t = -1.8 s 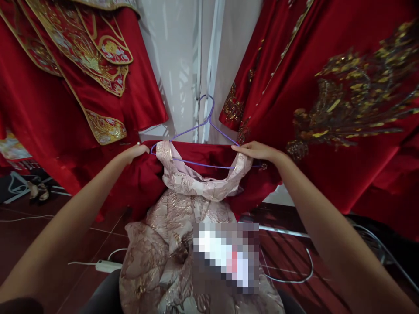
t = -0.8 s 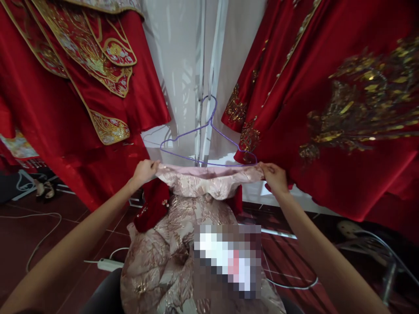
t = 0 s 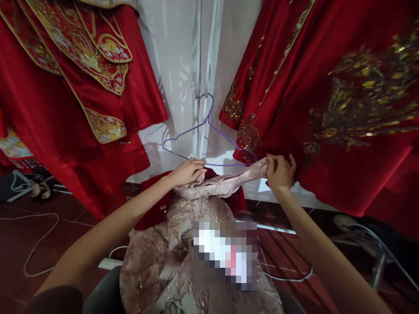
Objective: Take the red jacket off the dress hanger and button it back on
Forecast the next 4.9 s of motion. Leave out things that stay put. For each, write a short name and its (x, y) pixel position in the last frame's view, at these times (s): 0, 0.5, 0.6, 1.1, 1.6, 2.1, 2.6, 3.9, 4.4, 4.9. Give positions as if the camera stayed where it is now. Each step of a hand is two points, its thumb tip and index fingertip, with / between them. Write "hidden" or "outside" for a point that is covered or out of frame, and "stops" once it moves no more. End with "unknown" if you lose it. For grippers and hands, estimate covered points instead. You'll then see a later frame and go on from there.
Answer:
red velvet jacket: (157, 208) (157, 208) (157, 208) (157, 208) (157, 208) (157, 208) (152, 194) (177, 168) (193, 151) (197, 152)
pink brocade dress: (187, 234) (187, 234) (187, 234) (187, 231) (187, 230) (188, 228) (187, 227) (187, 244) stops
left hand: (206, 172)/(209, 171) (206, 174)/(209, 174) (208, 175)/(210, 176) (175, 155)/(179, 155) (159, 146)/(161, 154) (157, 147)/(159, 147) (154, 192)/(155, 187) (183, 145)/(181, 147) (183, 137)/(178, 141) (186, 145)/(185, 146)
right hand: (270, 160)/(268, 159) (269, 155)/(266, 155) (263, 149)/(261, 151) (249, 139)/(246, 141) stops

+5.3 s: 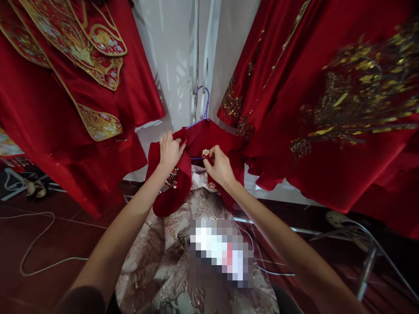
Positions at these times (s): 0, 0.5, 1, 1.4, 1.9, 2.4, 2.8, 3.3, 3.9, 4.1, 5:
red velvet jacket: (196, 147) (195, 153) (195, 157) (196, 155) (195, 156) (194, 160) (192, 166) (191, 168) stops
left hand: (185, 143)/(182, 145) (192, 169)/(195, 163) (197, 169)/(198, 165) (200, 169)/(198, 169) (200, 169)/(201, 168) (197, 183)/(201, 171) (193, 199)/(199, 187) (168, 186)/(171, 182) (172, 179)/(172, 174) (173, 179)/(173, 173) (172, 194)/(172, 185)
right hand: (205, 161)/(208, 157) (201, 167)/(200, 161) (204, 168)/(205, 163) (204, 166)/(203, 163) (204, 167)/(204, 162) (208, 190)/(213, 165) (235, 180)/(232, 170) (181, 182)/(175, 176) (178, 178)/(174, 176) (178, 178)/(175, 177) (187, 184)/(185, 181)

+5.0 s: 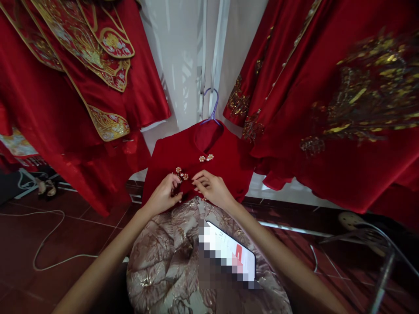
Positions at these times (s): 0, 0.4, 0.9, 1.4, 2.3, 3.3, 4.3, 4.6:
left hand: (181, 193)/(181, 183) (179, 200)/(183, 199) (183, 204)/(185, 203) (184, 202)/(183, 205) (185, 203)/(185, 199) (188, 203)/(189, 200) (182, 176)/(183, 176) (187, 172)/(186, 171)
right hand: (196, 182)/(194, 180) (212, 200)/(209, 193) (200, 209)/(202, 207) (188, 200)/(188, 199) (207, 205)/(203, 197) (199, 211)/(196, 200) (204, 202)/(205, 196) (205, 201)/(206, 196)

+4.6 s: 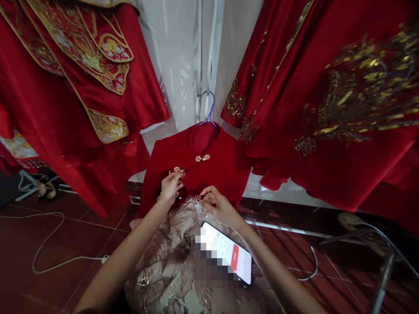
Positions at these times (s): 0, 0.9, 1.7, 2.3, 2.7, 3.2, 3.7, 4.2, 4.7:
red velvet jacket: (197, 170) (200, 172) (201, 143) (152, 177) (213, 173) stops
pink brocade dress: (188, 247) (188, 247) (188, 247) (188, 247) (190, 225) (190, 227) (190, 234) stops
purple wire hanger: (208, 120) (208, 120) (208, 120) (208, 120) (209, 131) stops
left hand: (184, 173)/(183, 172) (206, 161)/(207, 160) (170, 154)/(168, 131) unknown
right hand: (201, 202)/(202, 196) (207, 193)/(206, 188) (220, 149)/(238, 148) (243, 138)/(249, 156) (247, 143)/(244, 147) (258, 147)/(257, 149) (239, 172)/(239, 175) (258, 151)/(257, 152) (268, 155)/(265, 156)

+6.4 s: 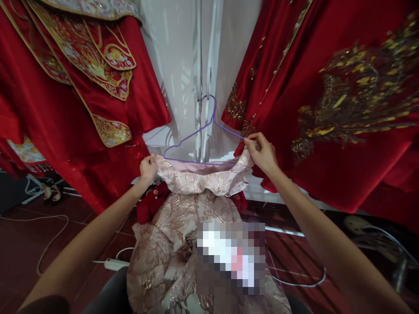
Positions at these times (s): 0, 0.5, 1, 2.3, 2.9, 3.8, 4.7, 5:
red velvet jacket: (152, 202) (152, 202) (154, 198) (178, 166) (196, 149) (197, 152) (199, 161) (200, 161)
pink brocade dress: (191, 231) (191, 229) (191, 226) (190, 245) stops
purple wire hanger: (211, 134) (211, 134) (210, 134) hidden (208, 133) (208, 123) stops
left hand: (153, 155)/(157, 162) (166, 143)/(169, 147) (157, 185)/(157, 185) (182, 144)/(180, 143) (185, 149)/(184, 146) (191, 165)/(189, 158) (198, 174)/(200, 169) (201, 173)/(202, 171)

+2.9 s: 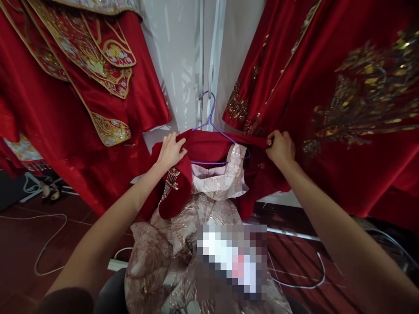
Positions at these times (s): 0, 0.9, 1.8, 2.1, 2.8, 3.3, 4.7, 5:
red velvet jacket: (196, 150) (198, 153) (200, 163) (201, 162) (199, 161) (200, 168) stops
purple wire hanger: (209, 133) (210, 123) stops
left hand: (185, 149)/(185, 146) (192, 165)/(189, 159) (199, 175)/(201, 170) (201, 175)/(203, 173) (203, 173)/(202, 173) (206, 189)/(211, 176) (184, 185)/(183, 181) (177, 182)/(175, 175)
right hand: (267, 147)/(267, 140) (223, 162)/(228, 156) (209, 172)/(208, 167) (208, 169)/(206, 165) (209, 173)/(208, 165) (219, 192)/(220, 175) (192, 181)/(192, 179) (187, 181)/(188, 176)

